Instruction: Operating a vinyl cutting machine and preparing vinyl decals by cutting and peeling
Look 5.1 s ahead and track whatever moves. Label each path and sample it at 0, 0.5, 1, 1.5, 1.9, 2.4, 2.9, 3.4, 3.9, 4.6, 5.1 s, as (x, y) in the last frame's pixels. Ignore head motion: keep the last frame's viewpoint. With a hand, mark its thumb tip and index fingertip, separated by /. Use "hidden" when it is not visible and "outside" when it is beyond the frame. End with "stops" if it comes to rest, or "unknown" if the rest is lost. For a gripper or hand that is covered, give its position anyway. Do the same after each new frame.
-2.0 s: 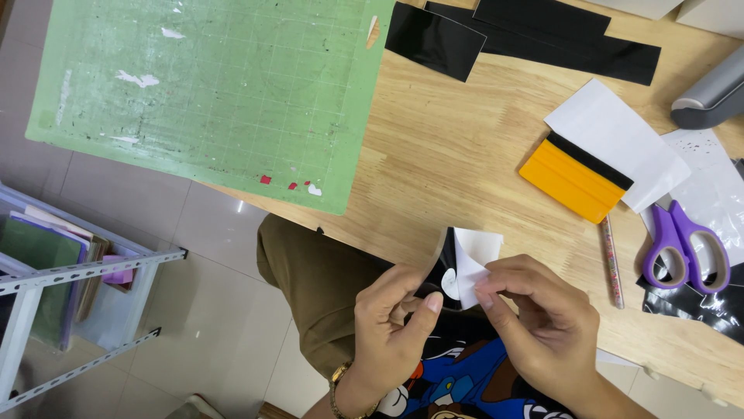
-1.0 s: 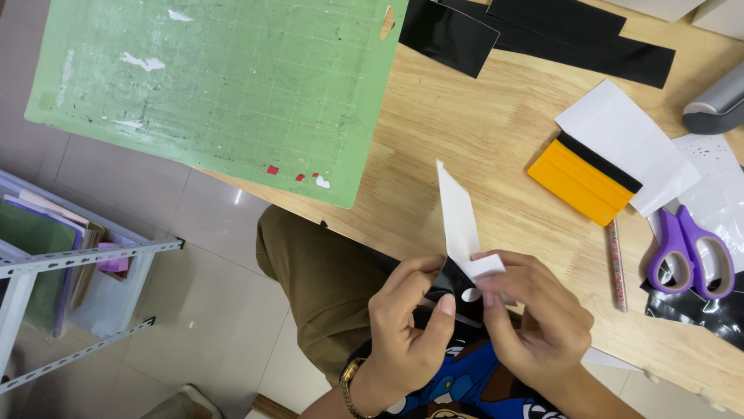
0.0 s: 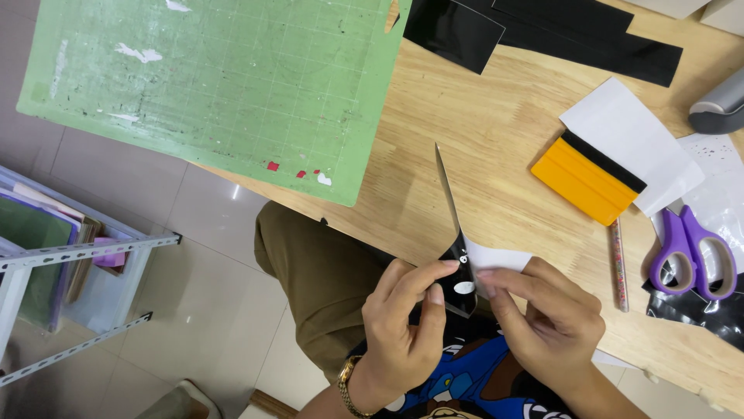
black vinyl decal with white backing paper: (463, 248) (463, 255) (466, 256) (467, 259) (469, 263) (476, 252) (479, 254) (478, 257) (478, 260) (484, 257) (484, 253)
left hand: (434, 285)/(451, 263) (424, 280)/(444, 257) (421, 278)/(442, 257) (418, 278)/(440, 257) (428, 284)/(449, 265) (463, 281)/(445, 274) (460, 281)/(447, 276) (461, 291)/(447, 276) (463, 285)/(451, 272) (462, 288)/(448, 269) (463, 294)/(431, 261)
right hand: (487, 282)/(484, 273) (491, 283)/(486, 275) (496, 285)/(494, 277) (500, 286)/(497, 279) (497, 287)/(503, 278) (490, 289)/(493, 284) (492, 293)/(494, 286) (492, 294)/(496, 287) (496, 294)/(498, 292) (493, 294)/(500, 290) (497, 286)/(507, 282)

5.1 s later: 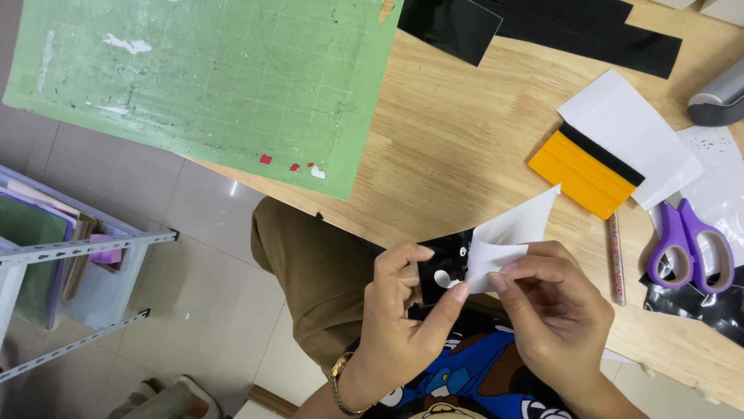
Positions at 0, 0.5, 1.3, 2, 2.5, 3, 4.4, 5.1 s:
black vinyl decal with white backing paper: (482, 248) (483, 249) (487, 253) (492, 250) (487, 267) (502, 287) (488, 298) (478, 312)
left hand: (461, 289)/(428, 256) (457, 280)/(428, 247) (462, 283)/(430, 238) (460, 280)/(429, 233) (474, 296)/(429, 239) (478, 306)/(458, 266) (475, 351)/(497, 303) (469, 351)/(461, 256)
right hand: (495, 280)/(505, 276) (493, 285)/(496, 283) (497, 284)/(504, 282) (498, 285)/(507, 282) (509, 294)/(528, 283) (517, 313)/(552, 310) (518, 318)/(536, 303) (498, 324)/(517, 288)

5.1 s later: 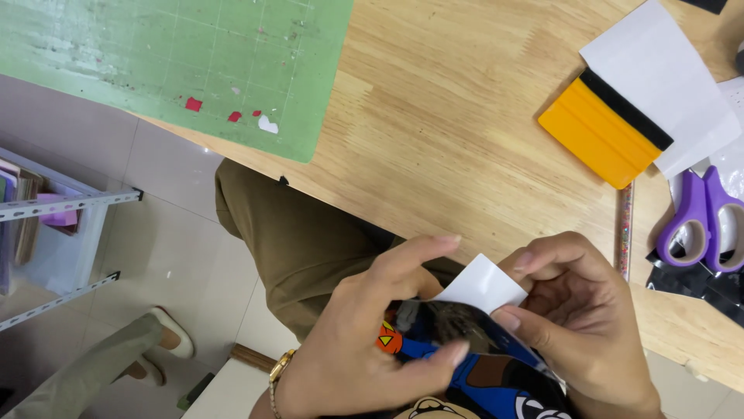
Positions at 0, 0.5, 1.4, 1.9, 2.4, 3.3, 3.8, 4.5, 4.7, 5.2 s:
black vinyl decal with white backing paper: (474, 305) (464, 295) (468, 265) (485, 257) (487, 260) (487, 237) (472, 247) (478, 250) (503, 249) (498, 259)
left hand: (464, 358)/(459, 240) (452, 318)/(454, 216) (489, 353)/(451, 292) (443, 299)/(447, 310) (435, 294)/(428, 310) (410, 262)/(429, 240) (475, 318)/(470, 309) (473, 323)/(474, 320) (482, 324)/(469, 317) (478, 331)/(485, 310)
right hand: (495, 314)/(520, 273) (494, 303)/(520, 277) (489, 293)/(535, 303) (521, 282)/(572, 267) (527, 277)/(569, 257) (575, 264)/(585, 230) (539, 278)/(529, 267) (494, 335)/(499, 296) (486, 337)/(500, 304) (482, 331)/(502, 302)

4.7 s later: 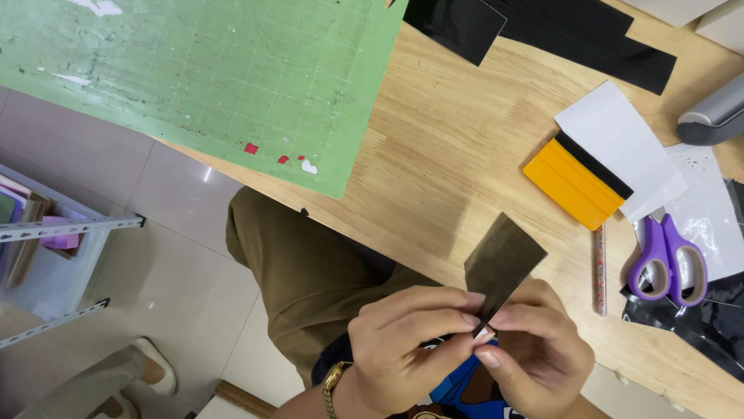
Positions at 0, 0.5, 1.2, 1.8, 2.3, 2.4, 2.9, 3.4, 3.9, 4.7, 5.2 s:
black vinyl decal with white backing paper: (498, 270) (494, 278) (485, 280) (476, 282) (469, 271) (468, 272) (467, 274) (464, 279) (452, 270) stops
left hand: (483, 328)/(472, 322) (479, 334)/(485, 318) (477, 332)/(483, 325) (499, 347)/(487, 330) (496, 345)/(492, 340) (496, 345)/(492, 339) (479, 338)/(496, 334) (488, 338)/(497, 328) (490, 324)/(492, 318) (491, 319)/(495, 314) (490, 318)/(494, 313)
right hand: (484, 348)/(496, 319) (481, 342)/(498, 317) (494, 336)/(495, 320) (509, 344)/(505, 334) (507, 344)/(500, 336) (505, 340)/(499, 336) (502, 350)/(504, 334) (510, 340)/(507, 329) (508, 321)/(507, 314) (506, 320)/(507, 311) (508, 321)/(506, 318)

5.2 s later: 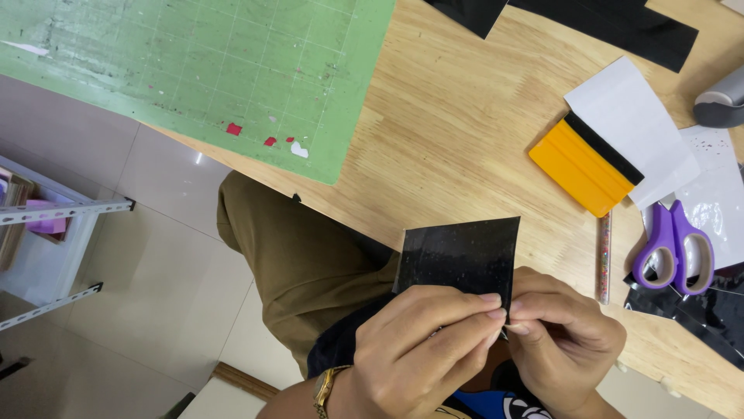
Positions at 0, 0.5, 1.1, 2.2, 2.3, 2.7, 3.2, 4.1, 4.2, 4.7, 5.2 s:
black vinyl decal with white backing paper: (459, 263) (457, 264) (458, 264) (457, 262) (458, 262) (455, 263) (454, 256) (471, 267) (473, 270) (482, 288) (481, 285)
left hand: (496, 319)/(500, 313) (495, 328)/(499, 319) (495, 323)/(499, 317) (496, 319)/(499, 313) (496, 319)/(500, 314) (492, 317)/(498, 315) (493, 310)/(497, 306) (483, 317)/(486, 314) (475, 313)/(480, 313) (434, 283)/(442, 286) (429, 273)/(435, 274)

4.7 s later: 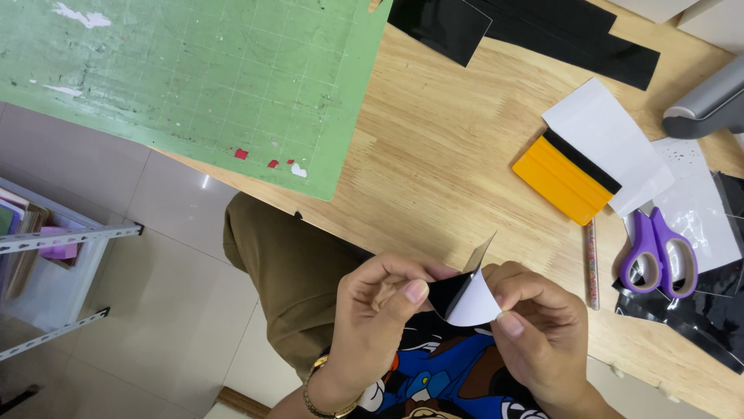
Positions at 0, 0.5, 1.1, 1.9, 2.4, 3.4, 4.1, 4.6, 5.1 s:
black vinyl decal with white backing paper: (467, 289) (467, 287) (465, 283) (476, 277) (468, 278) (466, 281) (464, 276) (459, 277) (457, 275)
left hand: (422, 284)/(430, 288) (418, 277)/(425, 278) (418, 279)/(424, 279) (427, 309)/(463, 303) (466, 304)/(433, 318) (455, 299)/(424, 300) (460, 301)/(428, 299) (454, 298)/(420, 287) (449, 297)/(409, 282)
right hand: (501, 314)/(496, 312) (506, 311)/(497, 306) (510, 309)/(504, 305) (493, 299)/(493, 291) (489, 301)/(482, 294) (483, 300)/(474, 294) (475, 299)/(466, 290) (475, 293)/(463, 293) (480, 298)/(471, 295)

